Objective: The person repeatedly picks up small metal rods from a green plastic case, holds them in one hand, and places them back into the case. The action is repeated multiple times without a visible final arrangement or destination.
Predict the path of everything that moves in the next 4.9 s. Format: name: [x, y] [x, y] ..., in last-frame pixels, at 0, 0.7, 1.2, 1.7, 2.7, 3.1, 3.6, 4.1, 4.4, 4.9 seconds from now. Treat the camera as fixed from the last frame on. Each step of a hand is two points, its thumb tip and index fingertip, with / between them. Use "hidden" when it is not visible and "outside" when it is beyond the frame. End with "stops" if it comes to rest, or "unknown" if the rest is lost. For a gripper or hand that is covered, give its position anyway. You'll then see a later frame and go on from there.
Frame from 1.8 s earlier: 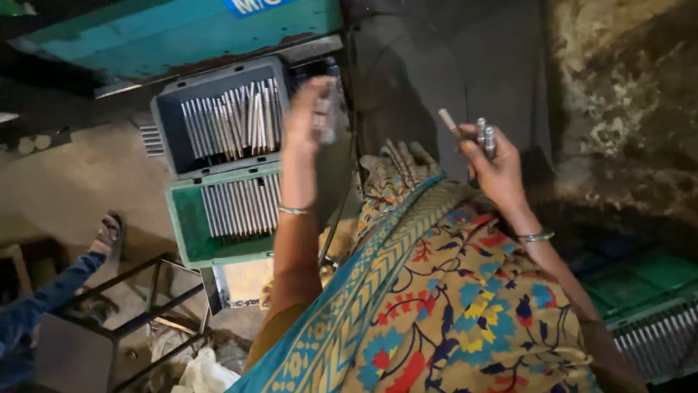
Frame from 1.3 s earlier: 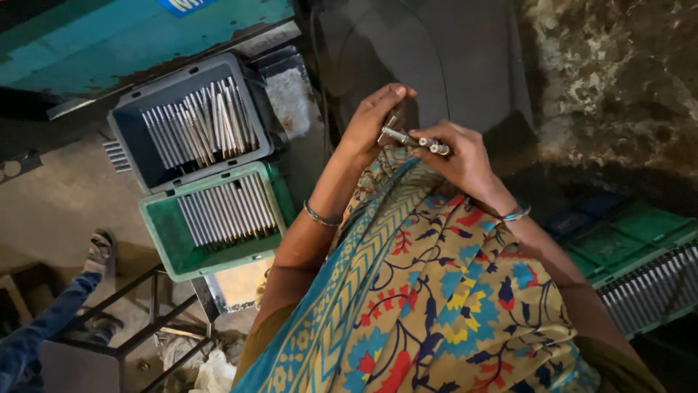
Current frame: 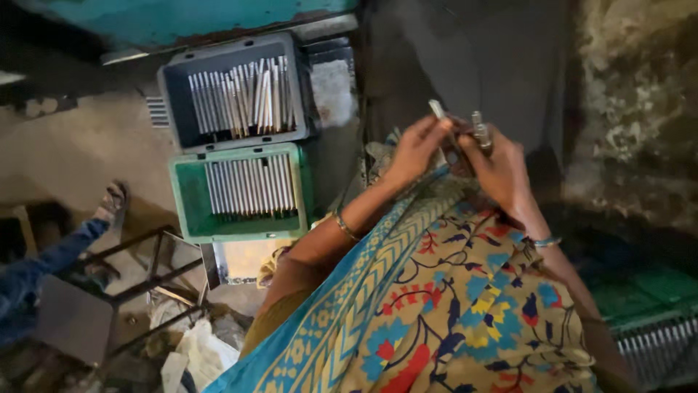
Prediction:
bunch of shiny metal rods: [471, 133] [485, 136] [469, 149] [451, 153] [453, 140] [457, 144] [472, 126] [494, 125] [492, 122] [449, 134]
small metal gauge: hidden hidden [399, 135] [431, 139] [433, 139] [441, 140] hidden hidden hidden [400, 128]
left hand: [448, 119]/[459, 116] [225, 103]/[216, 114] [414, 102]/[425, 104] [451, 101]/[461, 109] [450, 101]/[462, 109] [450, 96]/[455, 89] [471, 116]/[485, 126] [225, 76]/[225, 89] [245, 97]/[235, 105] [404, 94]/[418, 97]
right hand: [465, 135]/[466, 129] [489, 128]/[480, 117] [461, 155]/[473, 140] [451, 161]/[459, 145] [452, 148]/[452, 148] [457, 148]/[455, 153] [466, 117]/[473, 117] [483, 129]/[492, 106] [493, 140]/[493, 111] [456, 140]/[462, 126]

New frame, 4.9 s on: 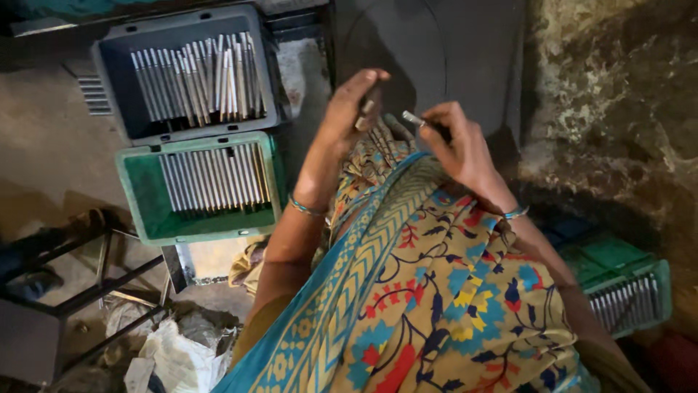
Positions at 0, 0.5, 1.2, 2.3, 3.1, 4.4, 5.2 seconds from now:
bunch of shiny metal rods: [418, 121] [409, 133] [407, 134] [397, 120] [398, 139] [394, 140] [395, 125]
small metal gauge: [365, 114] [398, 128] [400, 129] [393, 119] [401, 126] [384, 132] [386, 121]
left hand: [369, 76]/[384, 81] [407, 92]/[419, 98] [417, 88]/[427, 97] [394, 82]/[407, 87] [416, 88]/[425, 86] [396, 94]/[403, 92] [397, 68]/[405, 86]
right hand: [425, 128]/[430, 113] [416, 141]/[421, 126] [414, 143]/[410, 143] [401, 130]/[411, 123] [405, 133]/[402, 159] [380, 153]/[400, 144] [380, 144]/[404, 126]

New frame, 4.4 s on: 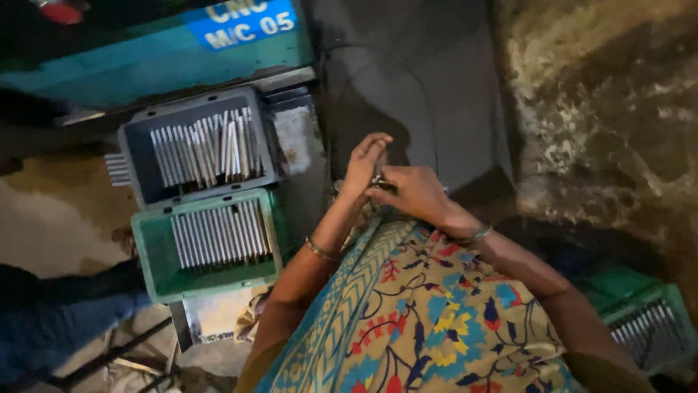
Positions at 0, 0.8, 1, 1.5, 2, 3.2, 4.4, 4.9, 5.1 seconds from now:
bunch of shiny metal rods: [383, 182] [381, 169] [384, 172] [387, 176] [384, 174] [376, 156] [385, 164] [386, 159] [387, 168]
small metal gauge: [377, 177] [376, 167] [378, 168] [382, 172] [375, 171] [374, 154] [382, 155] [383, 149] [383, 164]
left hand: [384, 144]/[390, 142] [380, 122]/[389, 136] [386, 121]/[392, 145] [389, 128]/[392, 151] [387, 125]/[385, 151] [368, 114]/[372, 133] [380, 115]/[380, 137] [381, 106]/[381, 129] [396, 116]/[389, 141]
right hand: [371, 195]/[389, 186] [370, 187]/[389, 170] [373, 188]/[390, 173] [376, 190]/[388, 174] [385, 179]/[397, 178] [379, 159]/[387, 155] [374, 173]/[381, 169] [377, 168]/[388, 164] [374, 179]/[386, 166]

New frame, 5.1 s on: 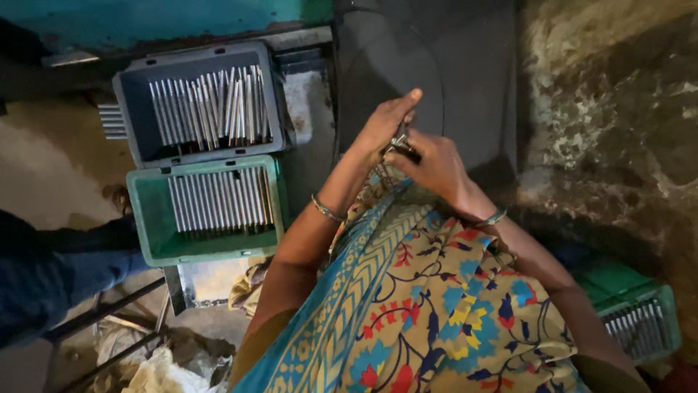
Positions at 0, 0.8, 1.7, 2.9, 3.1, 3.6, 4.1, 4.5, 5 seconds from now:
bunch of shiny metal rods: [402, 146] [398, 145] [389, 146] [390, 148] [389, 147] [385, 142] [395, 142] [399, 145] [393, 142]
small metal gauge: [397, 142] [395, 140] [384, 143] [385, 145] [383, 144] [379, 139] [386, 139] stops
left hand: [417, 91]/[406, 117] [416, 92]/[407, 117] [397, 93]/[391, 121] [403, 96]/[394, 122] [402, 96]/[393, 122] [393, 88]/[386, 115] [398, 90]/[394, 118] [403, 92]/[398, 120] [408, 88]/[396, 120]
right hand: [388, 157]/[401, 144] [381, 156]/[390, 145] [379, 159]/[390, 146] [379, 162]/[393, 153] [380, 160]/[390, 152] [382, 157]/[397, 147] [387, 154]/[400, 142] [389, 159]/[399, 141] [396, 146]/[408, 146]

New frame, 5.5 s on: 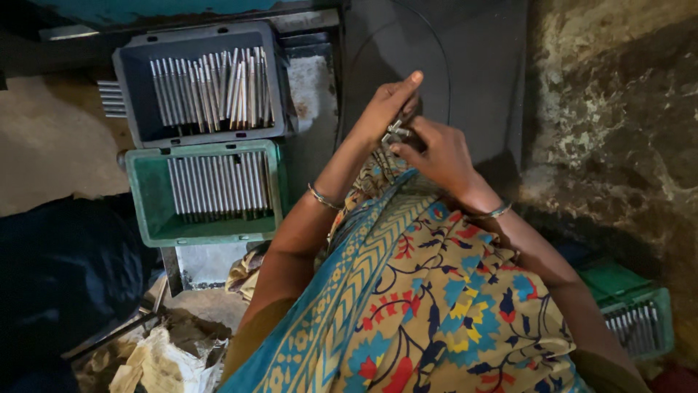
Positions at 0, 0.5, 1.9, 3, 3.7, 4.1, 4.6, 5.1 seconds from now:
bunch of shiny metal rods: [400, 132] [403, 137] [401, 149] [387, 149] [419, 91] [172, 68] hidden hidden
left hand: [417, 78]/[403, 112] [411, 82]/[399, 110] [403, 107]/[391, 116] [405, 103]/[405, 124] [408, 133]/[407, 121] [179, 80]/[175, 92] [198, 104]/[196, 114] [208, 91]/[201, 96]
right hand: [393, 148]/[406, 133] [396, 151]/[414, 141] [405, 152]/[408, 156] [391, 158]/[384, 156] [420, 124]/[430, 91] [413, 129]/[418, 101] [414, 133]/[413, 109] [409, 136]/[405, 116]

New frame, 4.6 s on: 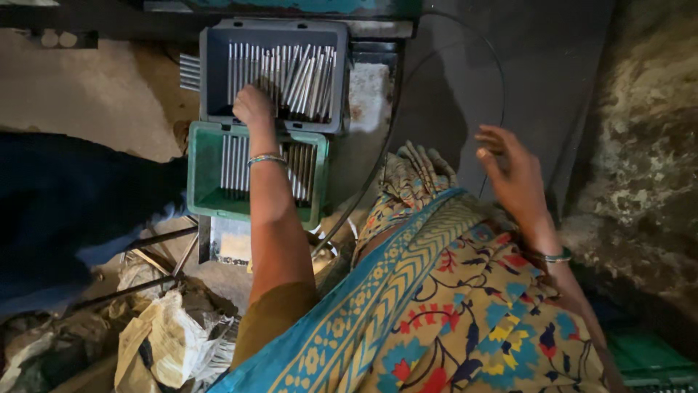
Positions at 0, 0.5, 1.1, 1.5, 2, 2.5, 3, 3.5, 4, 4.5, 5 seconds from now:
small metal gauge: hidden hidden hidden [319, 83] [294, 75] [297, 76] [294, 78] [292, 76] [289, 89] [282, 102] [289, 96]
left hand: [259, 84]/[254, 94] [273, 74]/[264, 77] [308, 74]/[311, 53] [315, 67]/[314, 60] [300, 71]/[292, 69] [308, 74]/[294, 78] [304, 73]/[291, 74] [299, 71]/[287, 69] [291, 91]/[283, 79] [287, 100]/[275, 86] [294, 103]/[276, 98]
right hand: [479, 149]/[483, 125] [474, 151]/[474, 130] [475, 155]/[473, 136] [459, 184]/[451, 166] [546, 268]/[537, 260] [554, 309]/[526, 301] [542, 300]/[523, 300] [533, 293]/[518, 294] [525, 277]/[513, 276] [524, 269]/[513, 267] [539, 265]/[529, 263]

